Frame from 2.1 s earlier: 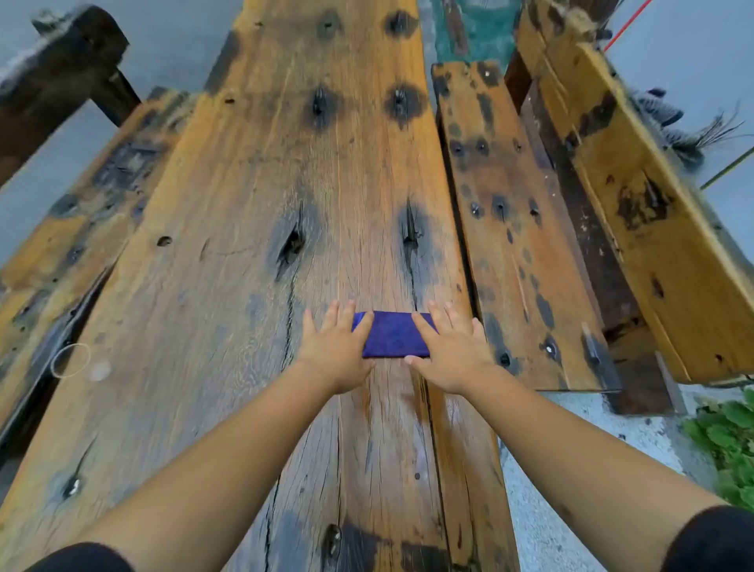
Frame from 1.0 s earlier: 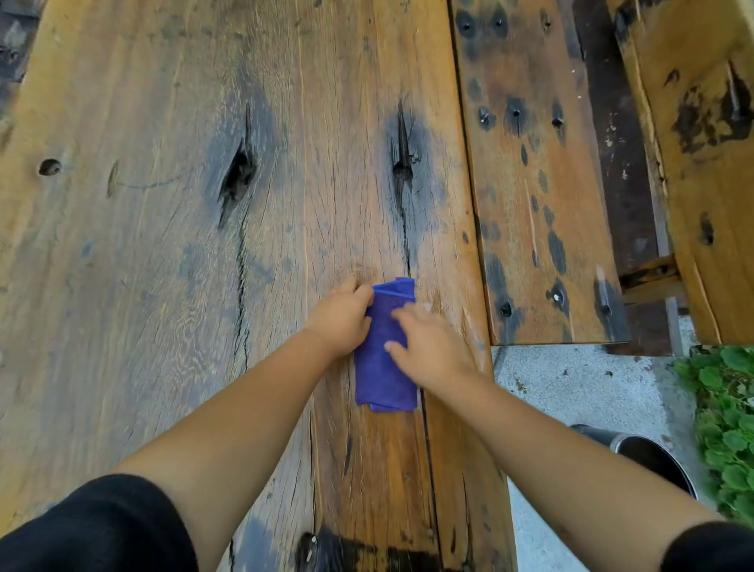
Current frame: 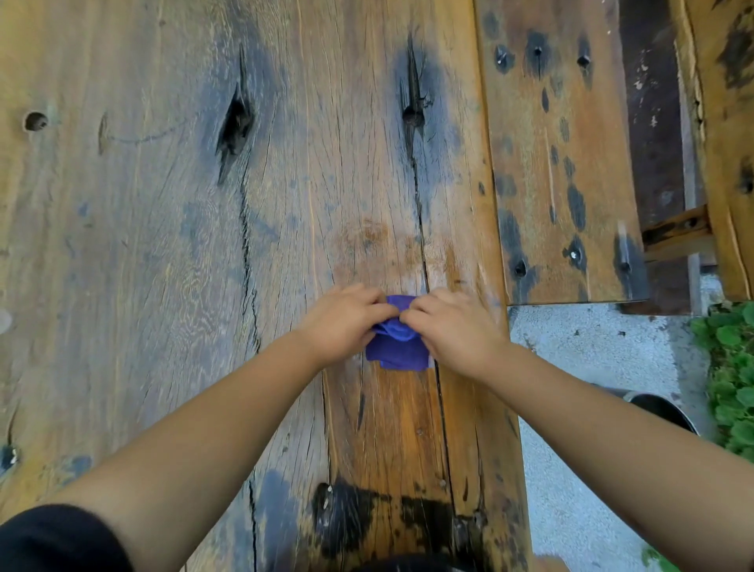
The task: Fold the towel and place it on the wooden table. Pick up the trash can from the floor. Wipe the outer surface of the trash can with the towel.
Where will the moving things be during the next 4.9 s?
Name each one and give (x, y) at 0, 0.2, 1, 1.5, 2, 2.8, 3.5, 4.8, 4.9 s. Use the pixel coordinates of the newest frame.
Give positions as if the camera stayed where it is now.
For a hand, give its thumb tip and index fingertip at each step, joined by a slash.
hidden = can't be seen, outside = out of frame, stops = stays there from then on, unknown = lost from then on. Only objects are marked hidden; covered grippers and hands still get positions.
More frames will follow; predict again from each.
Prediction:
purple towel: (397, 334) (396, 333) (406, 374) (482, 545) outside outside (693, 521) (658, 405) (659, 405)
black trash can with silver rim: (654, 412) (654, 412) (654, 412) (654, 412) (654, 412) (654, 412) (654, 412) (623, 426) (622, 424)
left hand: (374, 324)/(395, 308) (365, 360)/(375, 330) (390, 370)/(389, 361) (481, 541)/(477, 507) outside outside (687, 485)/(680, 472) (645, 419)/(672, 410) (643, 419)/(670, 409)
right hand: (427, 336)/(409, 321) (404, 377)/(400, 335) (411, 380)/(419, 358) (502, 542)/(513, 514) outside outside (702, 524)/(709, 521) (645, 404)/(656, 396) (646, 405)/(656, 398)

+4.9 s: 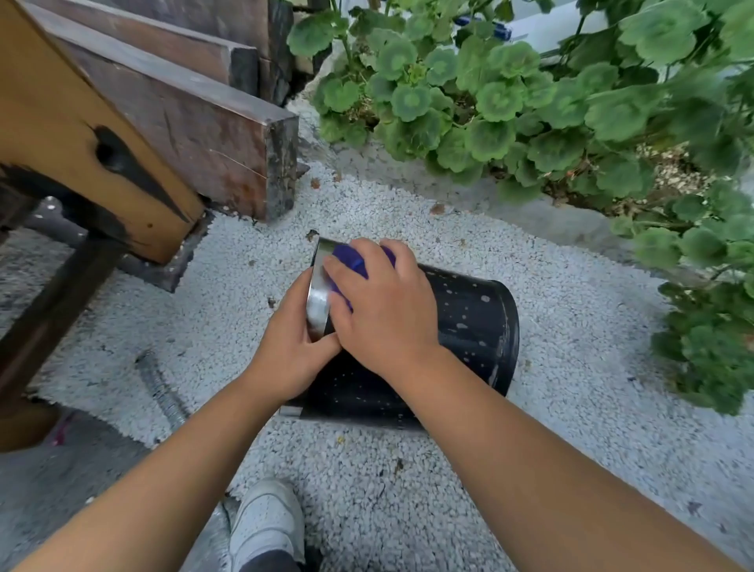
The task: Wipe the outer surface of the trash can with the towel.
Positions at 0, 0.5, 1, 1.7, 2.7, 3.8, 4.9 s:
purple towel: (353, 265) (451, 275) (370, 285) (433, 267) (298, 296) (438, 251) (475, 269)
black trash can with silver rim: (404, 340) (383, 340) (378, 341) (378, 338) (387, 332) (393, 318) (402, 317)
left hand: (358, 321)/(345, 257) (334, 300)/(321, 263) (299, 287)/(303, 270) (302, 281)/(307, 272) (301, 336)/(296, 309) (327, 335)/(333, 326) (341, 362)/(342, 346)
right hand: (340, 293)/(338, 263) (444, 285)/(438, 266) (372, 297)/(364, 263) (428, 271)/(427, 258) (285, 337)/(285, 305) (433, 271)/(431, 238) (472, 280)/(471, 254)

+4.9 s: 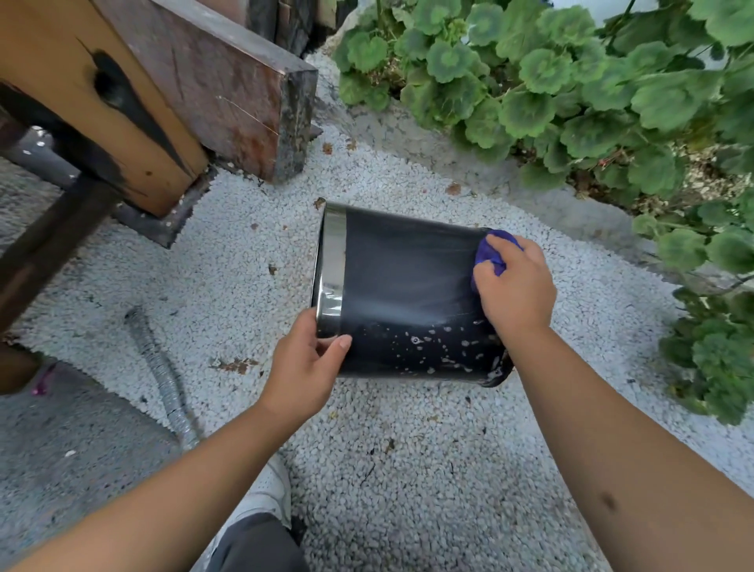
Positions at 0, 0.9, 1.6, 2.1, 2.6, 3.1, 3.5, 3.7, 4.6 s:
purple towel: (494, 252) (465, 265) (408, 256) (492, 288) (490, 287) (354, 237) (473, 249) (479, 246) (487, 251)
black trash can with silver rim: (410, 296) (381, 310) (391, 300) (407, 306) (390, 311) (392, 299) (393, 293) (395, 290) (395, 283)
left hand: (346, 336)/(349, 318) (358, 339)/(349, 263) (359, 279)/(325, 217) (353, 327)/(357, 259) (335, 324)/(350, 310) (343, 294)/(330, 225) (326, 279)/(320, 219) (337, 271)/(333, 211) (342, 260)/(328, 200)
right hand: (489, 264)/(490, 237) (456, 273)/(452, 254) (395, 272)/(394, 246) (483, 295)/(477, 277) (493, 279)/(483, 264) (331, 256)/(329, 220) (469, 258)/(456, 243) (473, 256)/(465, 238) (483, 265)/(470, 244)

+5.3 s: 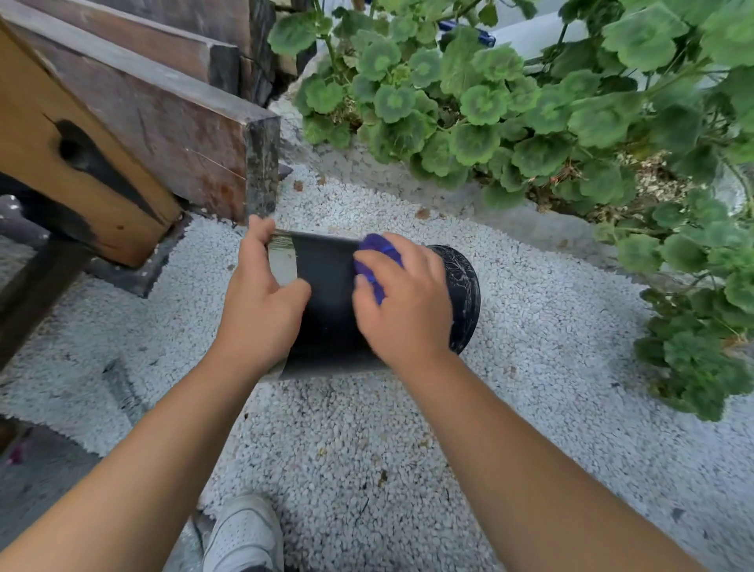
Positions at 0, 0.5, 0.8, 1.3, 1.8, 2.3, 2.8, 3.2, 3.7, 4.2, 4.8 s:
purple towel: (376, 262) (465, 264) (356, 249) (456, 255) (354, 274) (333, 282) (294, 272) (293, 275) (399, 267) (409, 233) (390, 279)
black trash can with silver rim: (353, 304) (366, 311) (371, 298) (356, 287) (347, 289) (339, 289) (339, 292) (339, 294) (333, 297) (336, 296) (341, 317)
left hand: (299, 281)/(270, 214) (354, 337)/(344, 288) (344, 304)/(344, 258) (320, 288)/(317, 231) (316, 272)/(298, 230) (304, 274)/(273, 230) (285, 276)/(272, 235) (286, 291)/(274, 240) (283, 316)/(252, 260) (299, 289)/(299, 241) (319, 294)/(273, 226)
right hand: (365, 277)/(362, 258) (457, 274)/(449, 255) (344, 265)/(338, 238) (447, 268)/(443, 247) (373, 229)/(343, 224) (327, 296)/(327, 230) (297, 303)/(301, 247) (282, 289)/(287, 250) (399, 265)/(400, 238) (408, 243)/(411, 206) (390, 289)/(395, 257)

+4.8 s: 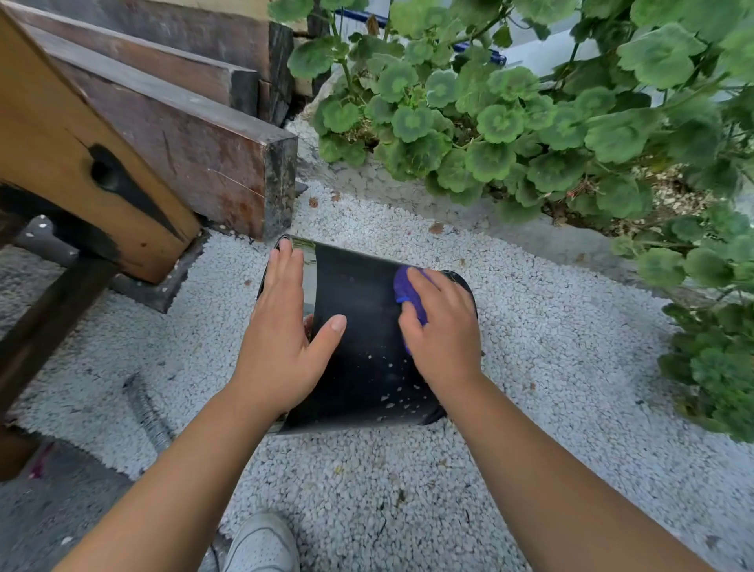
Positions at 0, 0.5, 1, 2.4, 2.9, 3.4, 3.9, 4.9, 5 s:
purple towel: (409, 295) (429, 290) (368, 301) (431, 304) (437, 295) (331, 296) (420, 305) (419, 325) (424, 326)
black trash can with silver rim: (363, 334) (358, 340) (366, 334) (355, 310) (353, 308) (361, 336) stops
left hand: (342, 310)/(296, 244) (341, 342)/(296, 266) (332, 326)/(296, 259) (336, 324)/(301, 265) (316, 367)/(296, 306) (340, 351)/(305, 274) (335, 347)/(305, 284) (304, 330)/(301, 296) (299, 361)/(285, 308)
right hand: (409, 305)/(413, 272) (432, 300)/(432, 268) (363, 311)/(370, 279) (429, 302)/(437, 277) (437, 292)/(442, 267) (327, 303)/(330, 266) (421, 302)/(422, 277) (419, 332)/(423, 302) (422, 333)/(426, 303)

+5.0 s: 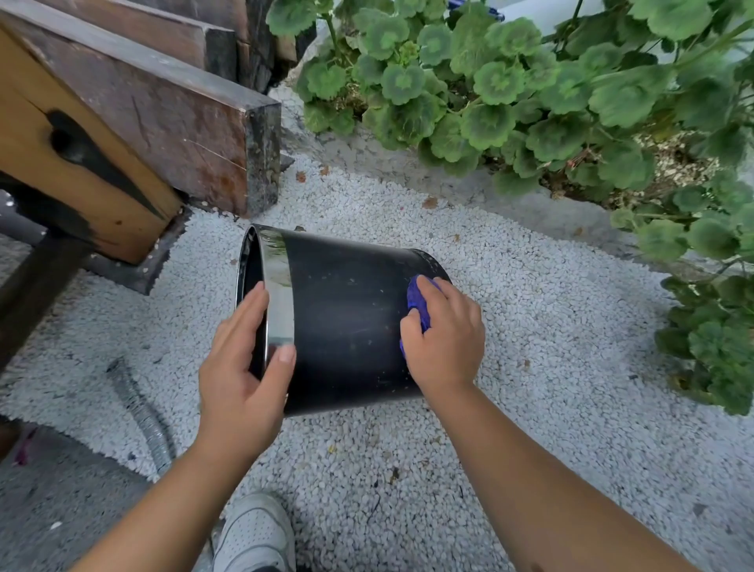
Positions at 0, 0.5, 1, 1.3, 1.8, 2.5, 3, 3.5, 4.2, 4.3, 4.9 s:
purple towel: (417, 304) (414, 276) (377, 280) (417, 280) (325, 273) (465, 252) (359, 281) (446, 272) (362, 298) (396, 288) (478, 282)
black trash can with silver rim: (345, 318) (337, 311) (338, 317) (340, 320) (347, 314) (359, 312) (351, 305) (349, 316) (325, 342) (328, 339) (355, 313)
left hand: (284, 342)/(268, 286) (290, 334)/(285, 270) (272, 302)/(272, 260) (290, 361)/(255, 283) (292, 378)/(250, 286) (302, 334)/(262, 248) (291, 307)/(256, 234) (287, 328)/(244, 256) (260, 387)/(212, 326) (266, 380)/(215, 318) (293, 299)/(271, 304)
right hand: (416, 311)/(419, 280) (413, 283)/(418, 244) (379, 289)/(375, 257) (419, 285)/(416, 258) (304, 291)/(307, 248) (467, 240)/(460, 223) (358, 283)/(362, 249) (446, 274)/(444, 239) (361, 288)/(350, 274) (395, 277)/(386, 267) (465, 261)/(469, 254)

